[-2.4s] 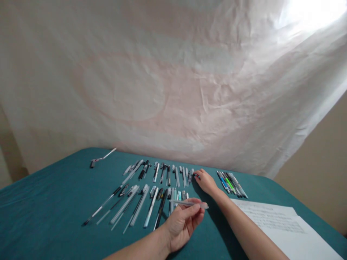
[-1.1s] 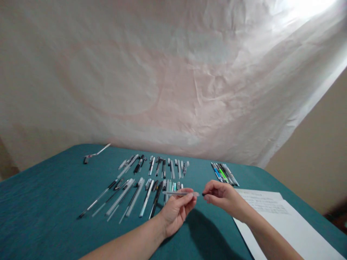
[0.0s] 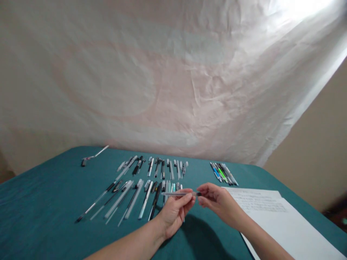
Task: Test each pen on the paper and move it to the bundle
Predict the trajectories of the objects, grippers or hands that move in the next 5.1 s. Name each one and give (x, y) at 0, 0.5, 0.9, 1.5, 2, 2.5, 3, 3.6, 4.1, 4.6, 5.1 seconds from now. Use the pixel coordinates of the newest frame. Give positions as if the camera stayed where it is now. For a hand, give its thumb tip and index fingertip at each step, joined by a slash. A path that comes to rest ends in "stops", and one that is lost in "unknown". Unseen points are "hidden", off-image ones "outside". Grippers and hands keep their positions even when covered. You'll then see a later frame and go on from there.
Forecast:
clear gel pen: (179, 194) (180, 194) (179, 193) (182, 192) (182, 193) (182, 192) (184, 193) (218, 187) (270, 200) (277, 209) (276, 208)
small black pen end plug: (199, 194) (198, 194) hidden hidden hidden (199, 196) (212, 194) (227, 193) (291, 202) (298, 209) (296, 207)
left hand: (190, 197)/(189, 192) (192, 197)/(190, 192) (191, 196)/(189, 192) (193, 196)/(193, 192) (192, 196)/(192, 192) (194, 198)/(193, 192) (196, 197)/(195, 195) (206, 207)/(212, 220) (213, 238)/(222, 238) (211, 245)/(223, 234) (213, 245)/(223, 233)
right hand: (199, 198)/(198, 196) (199, 193)/(201, 204) (200, 196)/(202, 202) (201, 193)/(203, 209) (200, 197)/(202, 204) (202, 200)/(203, 201) (203, 192)/(204, 209) (213, 188)/(206, 181) (261, 198)/(257, 199) (262, 205)/(264, 210) (261, 205)/(264, 212)

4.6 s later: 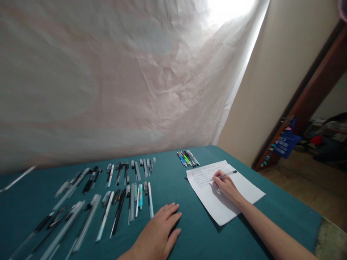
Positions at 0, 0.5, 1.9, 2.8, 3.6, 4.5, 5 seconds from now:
clear gel pen: (224, 176) (224, 176) (222, 175) (223, 176) (223, 176) (226, 174) (177, 172)
left hand: (178, 232)/(186, 216) (179, 231)/(186, 216) (179, 231)/(185, 215) (178, 231)/(186, 216) (178, 230)/(186, 216) (178, 233)/(185, 218) (171, 224)/(176, 217)
right hand: (215, 177)/(217, 181) (215, 177)/(217, 182) (214, 178)/(217, 181) (214, 177)/(217, 182) (214, 177)/(218, 181) (216, 175)/(218, 181) (168, 171)/(167, 168)

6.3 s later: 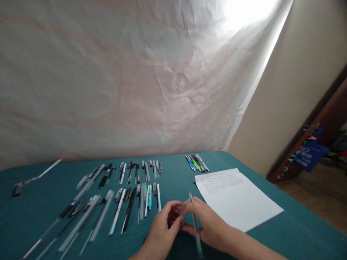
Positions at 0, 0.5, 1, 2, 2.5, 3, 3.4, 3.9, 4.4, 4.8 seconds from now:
clear gel pen: (196, 226) (241, 191) (237, 195) (234, 202) (236, 200) (206, 202) (190, 205) (183, 209) (183, 210) (182, 215)
small black pen end plug: hidden (256, 195) (250, 200) (246, 214) (250, 208) (229, 205) (218, 206) (213, 210) (212, 211) (211, 218)
clear pen cap: (179, 211) (181, 216) (182, 216) (182, 217) (182, 216) (171, 201) (166, 200) (167, 201) (168, 203) (169, 204)
left hand: (184, 217)/(185, 208) (183, 214)/(184, 212) (184, 214)/(185, 211) (184, 214)/(185, 212) (184, 214)/(184, 212) (170, 198)/(169, 198) (162, 195)/(162, 194) (164, 196)/(164, 195) (167, 197)/(174, 197) (166, 198)/(173, 195)
right hand: (186, 230)/(183, 217) (228, 187)/(224, 185) (225, 193)/(223, 194) (222, 200)/(217, 200) (224, 196)/(220, 197) (197, 199)/(196, 201) (190, 198)/(190, 203) (186, 202)/(186, 207) (185, 204)/(185, 211) (183, 208)/(183, 215)

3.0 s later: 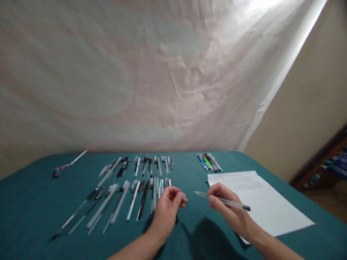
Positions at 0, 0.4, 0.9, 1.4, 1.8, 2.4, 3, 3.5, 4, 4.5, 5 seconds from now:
clear gel pen: (223, 201) (206, 201) (199, 204) (198, 206) (197, 210) (194, 202) (187, 187) (217, 162) (213, 163) stops
small black pen end plug: (247, 208) (234, 207) (228, 210) (226, 211) (225, 218) (219, 206) (211, 188) (214, 182) (216, 176) (219, 171) (219, 171)
clear pen cap: (183, 196) (169, 196) (167, 198) (169, 200) (171, 201) (172, 196) (165, 184) (210, 154) (208, 155) stops
left hand: (182, 193)/(180, 193) (174, 189)/(174, 189) (176, 191)/(176, 190) (179, 192)/(186, 193) (179, 193)/(184, 191) (176, 190)/(181, 188) (167, 187)/(167, 180) (170, 189)/(172, 188) (171, 191)/(173, 189) (164, 195)/(168, 189) (164, 202)/(170, 199)
right hand: (210, 197)/(209, 199) (203, 195)/(202, 201) (198, 199)/(198, 204) (197, 201)/(197, 208) (195, 205)/(195, 211) (193, 199)/(192, 203) (204, 188)/(201, 190) (222, 165)/(224, 169) (216, 164)/(217, 165) (170, 164)/(173, 158) (179, 168)/(179, 161)

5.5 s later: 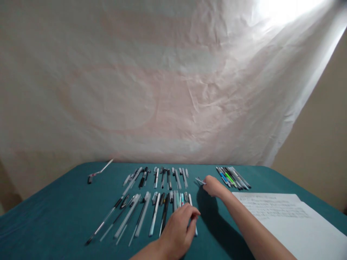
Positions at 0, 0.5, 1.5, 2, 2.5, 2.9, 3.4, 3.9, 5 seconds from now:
translucent upper pen barrel: (201, 182) (178, 193) (187, 201) (182, 201) (183, 205) (182, 202) (181, 201) (185, 202) (185, 206)
black pen refill: (200, 181) (182, 192) (188, 169) (184, 179) (182, 190) (179, 189) (178, 190) (182, 191) (188, 193)
left hand: (195, 220)/(201, 219) (180, 194)/(180, 195) (186, 206)/(189, 202) (183, 201)/(186, 198) (182, 200)/(186, 197) (182, 200)/(183, 195) (184, 202)/(184, 198) (185, 204)/(186, 198) (189, 206)/(189, 201)
right hand: (205, 188)/(204, 190) (187, 199)/(183, 204) (188, 175)/(187, 175) (183, 185)/(185, 184) (185, 185)/(183, 187) (198, 178)/(195, 175) (192, 178)/(191, 168) (191, 178)/(191, 169) (193, 167)/(189, 167)

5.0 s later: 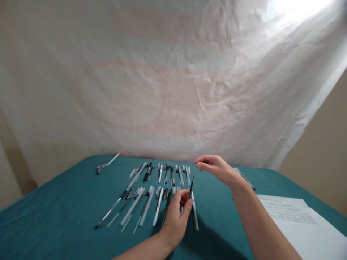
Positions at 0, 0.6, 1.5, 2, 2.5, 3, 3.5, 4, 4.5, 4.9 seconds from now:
frosted pen grip section: (189, 170) (189, 170) (189, 170) (194, 172) (199, 173) (197, 158) (193, 165) (194, 164) (194, 166) (194, 170)
right hand: (197, 164)/(193, 164) (196, 170)/(193, 172) (195, 180)/(188, 166) (196, 172)/(193, 168) (201, 175)/(199, 177) (199, 159)/(195, 158) (195, 167)/(191, 167) (195, 168)/(192, 167) (194, 170)/(193, 171) (193, 177)/(194, 177)

